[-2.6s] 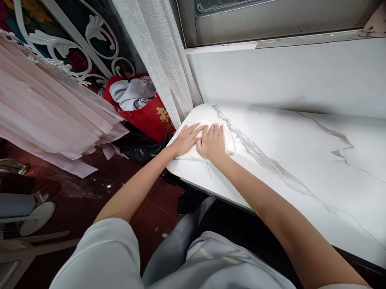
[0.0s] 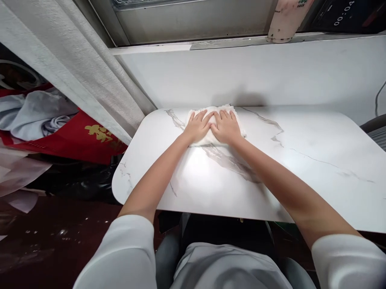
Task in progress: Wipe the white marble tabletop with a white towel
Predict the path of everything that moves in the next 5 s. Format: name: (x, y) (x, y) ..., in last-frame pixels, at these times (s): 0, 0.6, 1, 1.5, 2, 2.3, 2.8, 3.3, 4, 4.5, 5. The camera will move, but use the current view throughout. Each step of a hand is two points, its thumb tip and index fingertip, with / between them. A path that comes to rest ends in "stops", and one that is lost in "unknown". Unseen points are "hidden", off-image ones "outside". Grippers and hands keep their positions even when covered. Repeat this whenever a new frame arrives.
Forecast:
white towel: (214, 126) (217, 118) (233, 148) (260, 202) (260, 150) (256, 124) (259, 123) (296, 188) (306, 185) (289, 127) (289, 120)
left hand: (210, 122)/(213, 113) (212, 112)/(215, 105) (227, 143)/(229, 129) (258, 197)/(256, 173) (257, 144)/(259, 130) (255, 118)/(257, 108) (258, 118)/(260, 108) (304, 186)/(298, 162) (313, 180)/(308, 159) (295, 122)/(294, 111) (294, 112)/(294, 104)
right hand: (213, 123)/(215, 113) (216, 113)/(216, 106) (231, 142)/(232, 128) (259, 198)/(259, 170) (258, 143)/(260, 129) (256, 118)/(257, 108) (260, 119)/(261, 109) (302, 186)/(296, 162) (311, 179)/(307, 159) (297, 122)/(293, 112) (297, 113)/(294, 104)

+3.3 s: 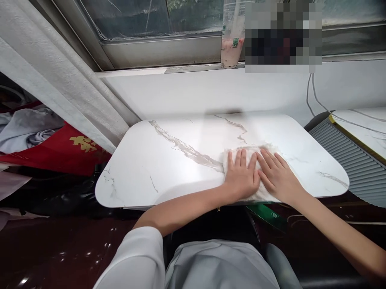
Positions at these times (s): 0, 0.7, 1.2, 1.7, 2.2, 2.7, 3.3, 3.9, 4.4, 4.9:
white towel: (255, 173) (263, 170) (251, 128) (250, 122) (264, 149) (292, 177) (279, 129) (281, 125) (306, 156) (303, 182)
left hand: (259, 170)/(254, 153) (265, 165)/(262, 150) (253, 123)/(252, 115) (252, 116)/(252, 110) (266, 144)/(266, 133) (291, 174)/(289, 157) (280, 125)/(279, 117) (282, 121)/(280, 113) (306, 152)/(304, 140) (302, 179)/(300, 161)
right hand: (258, 171)/(254, 153) (265, 165)/(263, 151) (255, 123)/(253, 116) (255, 117)/(253, 110) (267, 146)/(267, 134) (291, 176)/(291, 154) (282, 126)/(278, 117) (283, 121)/(280, 114) (308, 153)/(305, 141) (303, 178)/(301, 160)

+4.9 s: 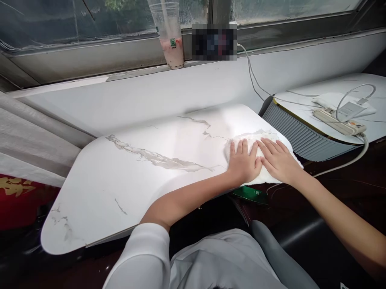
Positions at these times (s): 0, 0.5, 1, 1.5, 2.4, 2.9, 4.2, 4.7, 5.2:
white towel: (261, 160) (232, 133) (212, 117) (209, 122) (202, 166) (177, 132) (177, 159) (172, 182) (147, 150)
left hand: (259, 158)/(255, 143) (232, 131)/(230, 121) (209, 112)/(209, 106) (209, 120)/(208, 112) (196, 159)/(196, 148) (170, 124)/(171, 119) (170, 154)/(172, 142) (163, 179)/(164, 164) (138, 147)/(139, 138)
right hand: (260, 157)/(257, 142) (233, 130)/(231, 120) (211, 111)/(209, 106) (210, 119)/(209, 111) (199, 163)/(198, 147) (173, 125)/(172, 120) (174, 154)/(174, 141) (167, 175)/(166, 159) (142, 145)/(141, 135)

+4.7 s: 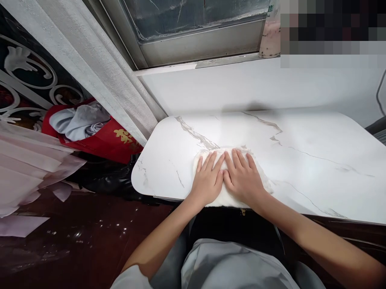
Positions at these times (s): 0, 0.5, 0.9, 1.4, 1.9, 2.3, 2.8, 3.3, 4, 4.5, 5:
white towel: (228, 177) (206, 137) (199, 126) (197, 132) (178, 171) (169, 170) (173, 135) (174, 126) (168, 165) (182, 155) (194, 125)
left hand: (221, 170)/(224, 156) (200, 133)/(202, 124) (194, 121)/(197, 115) (191, 128)/(194, 120) (171, 166)/(175, 153) (162, 166)/(167, 153) (167, 129)/(172, 123) (170, 121)/(175, 115) (161, 159)/(166, 148) (175, 150)/(179, 140) (189, 119)/(193, 113)
right hand: (225, 169)/(226, 152) (205, 132)/(205, 122) (198, 120)/(199, 113) (195, 127)/(196, 118) (173, 168)/(176, 150) (163, 169)/(167, 151) (168, 132)/(172, 122) (169, 122)/(175, 114) (162, 162)/(167, 146) (178, 152)/(181, 138) (191, 120)/(193, 113)

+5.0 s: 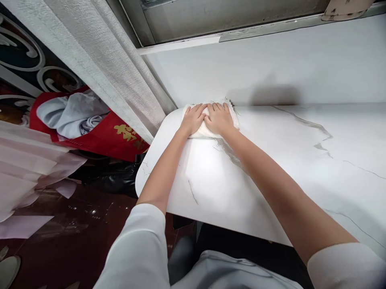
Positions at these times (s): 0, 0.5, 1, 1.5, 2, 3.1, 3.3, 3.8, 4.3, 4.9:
white towel: (209, 120) (212, 115) (226, 143) (262, 205) (255, 140) (296, 174) (319, 210) (326, 208) (314, 125) (320, 133)
left hand: (203, 112)/(208, 105) (206, 108)/(210, 102) (221, 139)/(223, 126) (258, 199)/(254, 173) (255, 133)/(256, 120) (293, 165)/(291, 146) (316, 202)/(313, 174) (329, 200)/(324, 171) (318, 116)/(317, 105) (325, 125)/(323, 112)
right hand: (206, 115)/(208, 105) (210, 110)/(210, 104) (225, 142)/(226, 126) (260, 205)/(257, 174) (260, 136)/(259, 120) (296, 170)/(293, 148) (317, 207)/(320, 175) (328, 203)/(324, 170) (322, 119)/(316, 106) (327, 129)/(323, 114)

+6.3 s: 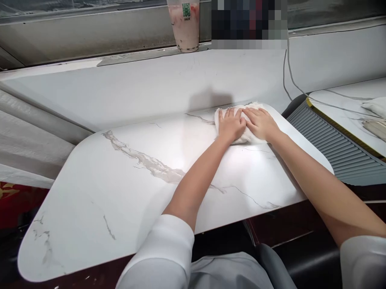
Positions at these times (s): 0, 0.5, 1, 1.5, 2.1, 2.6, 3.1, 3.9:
white towel: (243, 124) (241, 116) (262, 150) (293, 189) (270, 133) (257, 111) (264, 125) (251, 180)
left hand: (242, 117)/(241, 109) (241, 109)/(238, 102) (264, 142)/(259, 128) (299, 186)/(289, 161) (270, 126)/(265, 115) (256, 103)/(256, 97) (261, 120)/(259, 110) (250, 173)/(247, 154)
right hand: (244, 120)/(241, 110) (243, 111)/(239, 104) (265, 144)/(260, 130) (297, 190)/(291, 162) (272, 127)/(264, 116) (258, 104)/(254, 97) (264, 122)/(260, 111) (250, 176)/(248, 155)

